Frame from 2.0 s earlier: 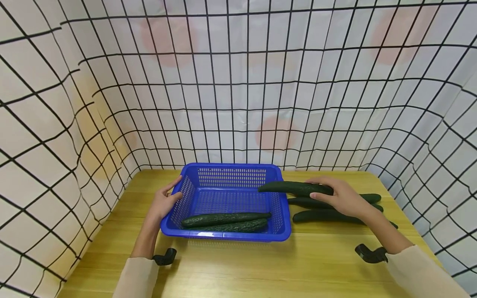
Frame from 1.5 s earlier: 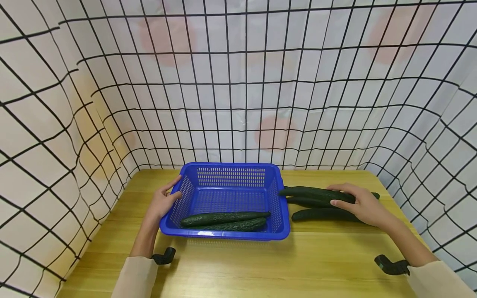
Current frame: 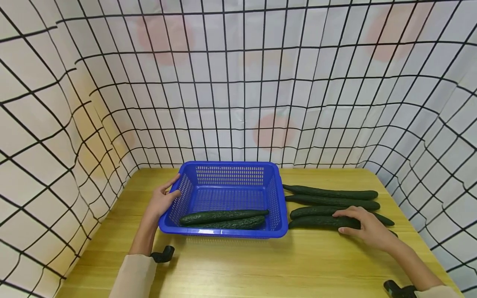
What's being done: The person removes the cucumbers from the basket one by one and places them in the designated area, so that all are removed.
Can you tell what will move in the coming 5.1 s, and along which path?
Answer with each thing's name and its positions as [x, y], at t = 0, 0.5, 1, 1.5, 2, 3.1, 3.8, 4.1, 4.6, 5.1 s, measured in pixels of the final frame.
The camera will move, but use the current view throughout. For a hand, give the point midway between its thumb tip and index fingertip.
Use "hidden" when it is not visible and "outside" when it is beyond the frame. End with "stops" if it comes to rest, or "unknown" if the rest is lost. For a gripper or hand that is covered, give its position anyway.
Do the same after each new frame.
right hand: [337, 222] [339, 217] [331, 198] [306, 190] [276, 188] [233, 200] [234, 213] [233, 216] [235, 216] [230, 214]

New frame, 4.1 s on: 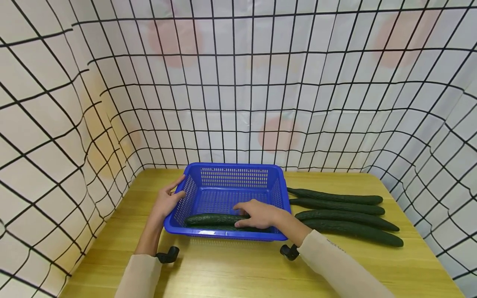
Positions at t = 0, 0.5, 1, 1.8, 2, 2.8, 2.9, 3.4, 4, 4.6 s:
dark green cucumber: [230, 219] [230, 219] [231, 217] [232, 207] [239, 201] [282, 199] [288, 201] [315, 203] [345, 211] [347, 230]
right hand: [237, 217] [240, 217] [235, 215] [238, 205] [245, 199] [285, 199] [292, 200] [319, 202] [349, 213] [351, 232]

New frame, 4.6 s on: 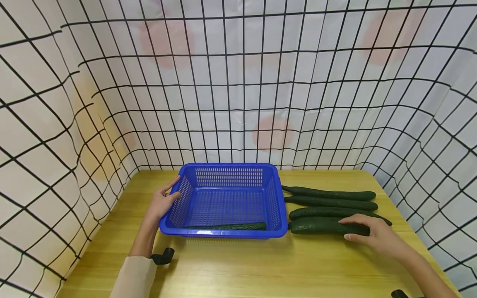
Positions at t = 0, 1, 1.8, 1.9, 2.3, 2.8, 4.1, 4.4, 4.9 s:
right hand: [344, 227] [342, 233] [326, 208] [321, 204] [308, 201] [286, 196] [233, 203] [228, 208] [229, 216]

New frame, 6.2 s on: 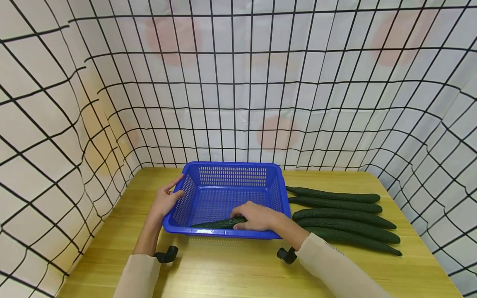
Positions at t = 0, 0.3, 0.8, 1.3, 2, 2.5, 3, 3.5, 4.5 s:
dark green cucumber: [233, 223] [228, 221] [231, 207] [235, 202] [268, 199] [289, 201] [310, 207] [332, 217] [349, 246]
right hand: [235, 224] [232, 220] [235, 206] [243, 201] [273, 197] [294, 200] [314, 207] [334, 219] [349, 247]

